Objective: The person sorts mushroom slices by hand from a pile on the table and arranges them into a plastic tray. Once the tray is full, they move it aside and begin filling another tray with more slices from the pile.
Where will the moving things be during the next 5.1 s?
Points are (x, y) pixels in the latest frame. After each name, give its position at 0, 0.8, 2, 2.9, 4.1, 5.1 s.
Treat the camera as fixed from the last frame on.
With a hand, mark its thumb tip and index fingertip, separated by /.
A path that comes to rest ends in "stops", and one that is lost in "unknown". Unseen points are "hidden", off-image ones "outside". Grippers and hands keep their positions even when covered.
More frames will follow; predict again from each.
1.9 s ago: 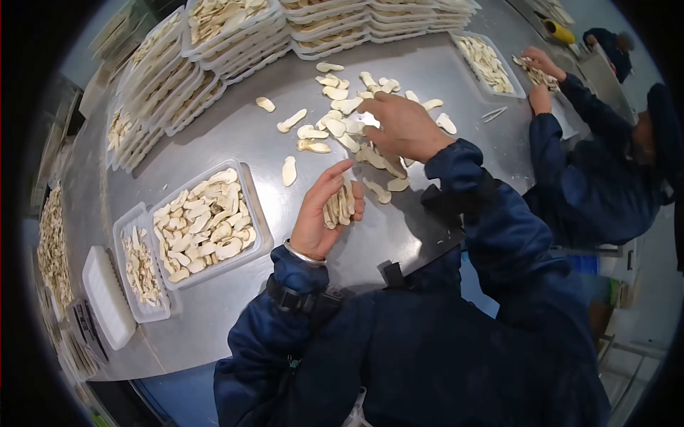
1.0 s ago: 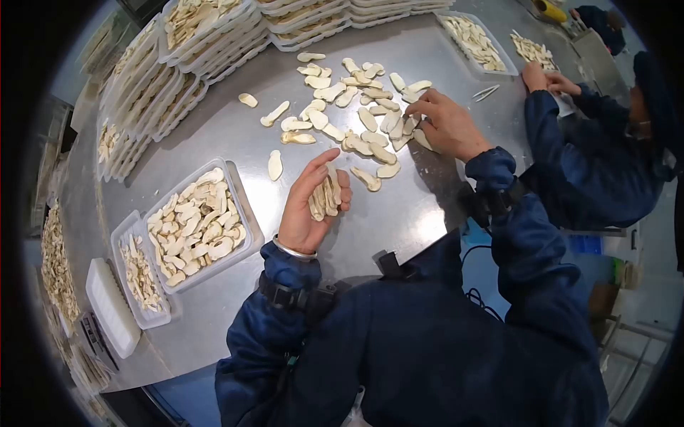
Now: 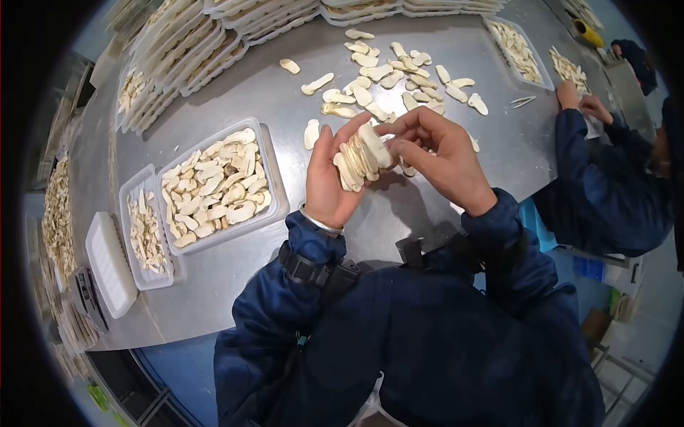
stack of mushroom slices: (360, 159) (372, 163) hidden (242, 82) stops
short oval mushroom slice: (290, 66) (290, 66) (290, 66) (347, 84) (353, 74) (353, 74)
long narrow mushroom slice: (317, 83) (317, 83) (317, 83) (338, 98) (348, 85) (348, 85)
flat pale mushroom slice: (311, 133) (311, 133) (311, 133) (311, 133) (407, 157) hidden
broad mushroom slice: (473, 143) (473, 143) (473, 143) (473, 143) (479, 132) (473, 128)
left hand: (320, 127)/(367, 115) (381, 160)/(386, 125) (281, 70)/(283, 51) (332, 83)/(336, 59) (411, 177)/(422, 145) (271, 220)/(270, 212)
right hand: (399, 147)/(394, 137) (490, 178)/(491, 173) (491, 178)/(493, 169) (492, 179)/(494, 170) (489, 165)/(486, 147) (443, 190)/(434, 169)

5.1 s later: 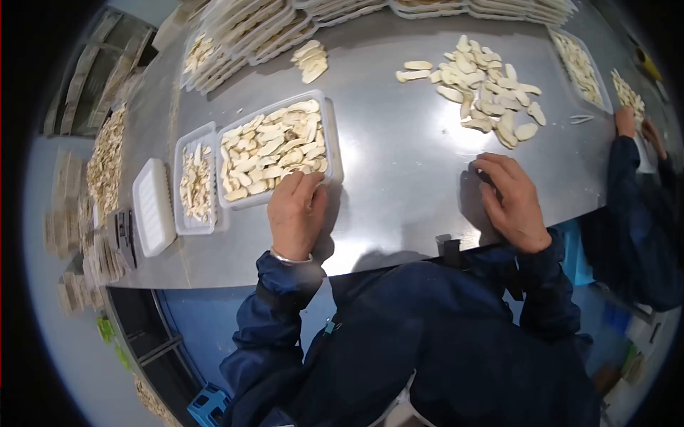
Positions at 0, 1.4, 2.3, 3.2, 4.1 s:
large clear tray of mushroom slices: (276, 148) (365, 159) (377, 162) (381, 162) (383, 162)
left hand: (318, 187)/(318, 179) (298, 209)/(289, 185) (309, 203)/(301, 179) (314, 200)/(307, 175) (317, 199)/(312, 175)
right hand: (489, 189)/(483, 165) (472, 86)/(470, 80) (471, 74)/(478, 74) (452, 81)/(461, 70) (460, 58)/(460, 47)

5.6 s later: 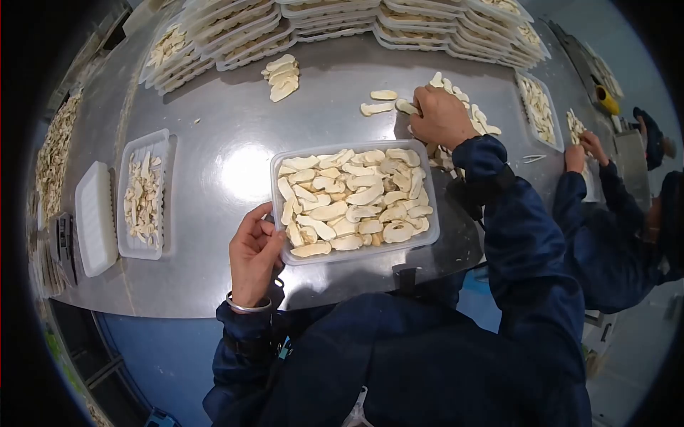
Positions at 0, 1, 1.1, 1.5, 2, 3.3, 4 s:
large clear tray of mushroom slices: (354, 202) (380, 208) stops
short oval mushroom slice: (384, 95) (384, 95) (384, 95) (384, 95) (386, 93) (373, 119) hidden
left hand: (282, 233)/(275, 205) (325, 242)/(313, 206) (325, 243)/(312, 207) (325, 242)/(312, 206) (325, 242)/(313, 207) (324, 241)/(313, 206) (319, 243)/(308, 206)
right hand: (419, 116)/(424, 107) (346, 173)/(341, 159) (346, 173)/(341, 159) (415, 92)/(412, 82) (394, 93)/(397, 87) (383, 128)/(386, 114) (341, 186)/(337, 171)

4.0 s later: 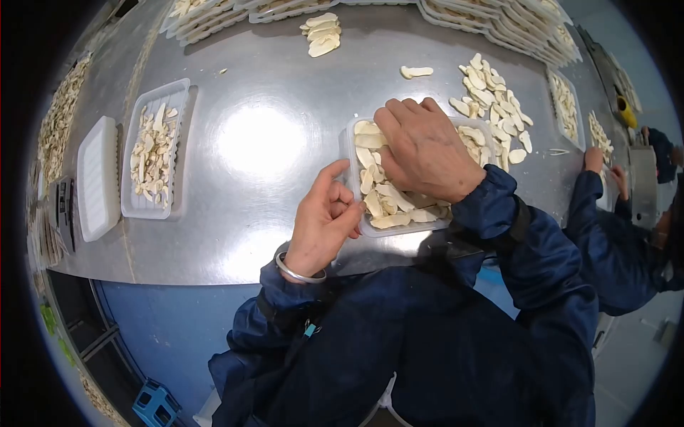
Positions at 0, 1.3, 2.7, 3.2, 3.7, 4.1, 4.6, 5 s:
cream mushroom slice: hidden hidden (537, 180) (533, 180) (426, 164) (390, 154) (387, 155) hidden
left hand: (361, 206)/(349, 166) (322, 195)/(305, 166) (351, 189)/(337, 157) (351, 195)/(335, 159) (372, 206)/(360, 168) (372, 205)/(359, 168) (367, 206)/(353, 167) (353, 204)/(340, 165)
right hand: (392, 147)/(392, 130) (537, 147)/(537, 140) (562, 178)/(560, 171) (531, 186)/(538, 186) (433, 175)/(440, 160) (401, 165)/(405, 153) (416, 156)/(422, 139) (540, 168)/(538, 165)

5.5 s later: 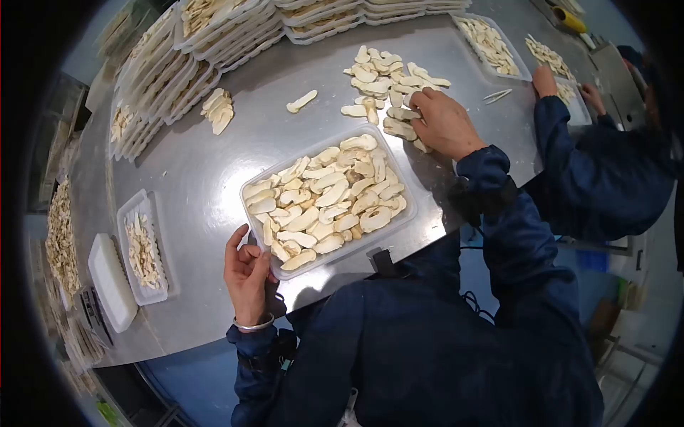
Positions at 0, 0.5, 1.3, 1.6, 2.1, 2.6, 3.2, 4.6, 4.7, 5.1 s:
cream mushroom slice: hidden (416, 107) (285, 233) (282, 234) (264, 219) (259, 218) hidden hidden hidden hidden
left hand: (267, 253)/(247, 227) (266, 254)/(248, 227) (272, 238)/(256, 208) (267, 238)/(251, 210) (262, 249)/(240, 225) (262, 248)/(241, 224) (260, 243)/(238, 218) stops
right hand: (419, 118)/(419, 109) (426, 105)/(421, 103) (303, 236)/(290, 218) (300, 237)/(293, 225) (281, 220)/(276, 213) (274, 220)/(266, 210) (460, 102)/(461, 100) (447, 68)/(444, 63) (436, 68)/(431, 61) (401, 93)/(393, 90)

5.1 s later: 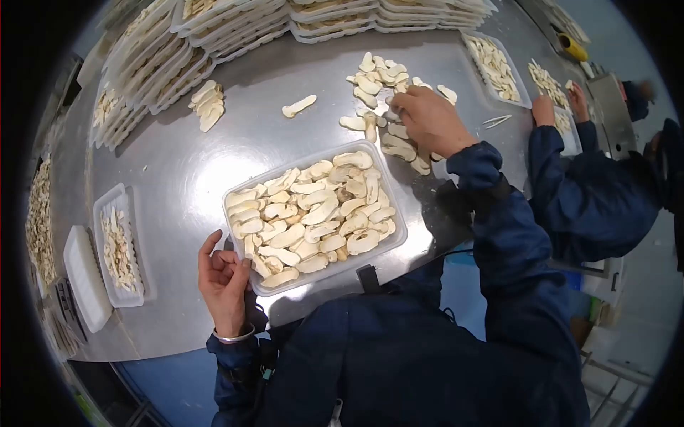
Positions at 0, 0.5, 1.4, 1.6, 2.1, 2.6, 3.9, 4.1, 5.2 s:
cream mushroom slice: hidden hidden hidden hidden (398, 107) (397, 105) (272, 223) (256, 235) hidden
right hand: (407, 110)/(398, 106) (372, 122)/(384, 108) (416, 116)/(429, 110) (392, 112)/(407, 105) (404, 118)/(414, 110) (405, 112)/(409, 109) (295, 228)/(290, 221) (276, 239)/(272, 231) (476, 138)/(478, 139)

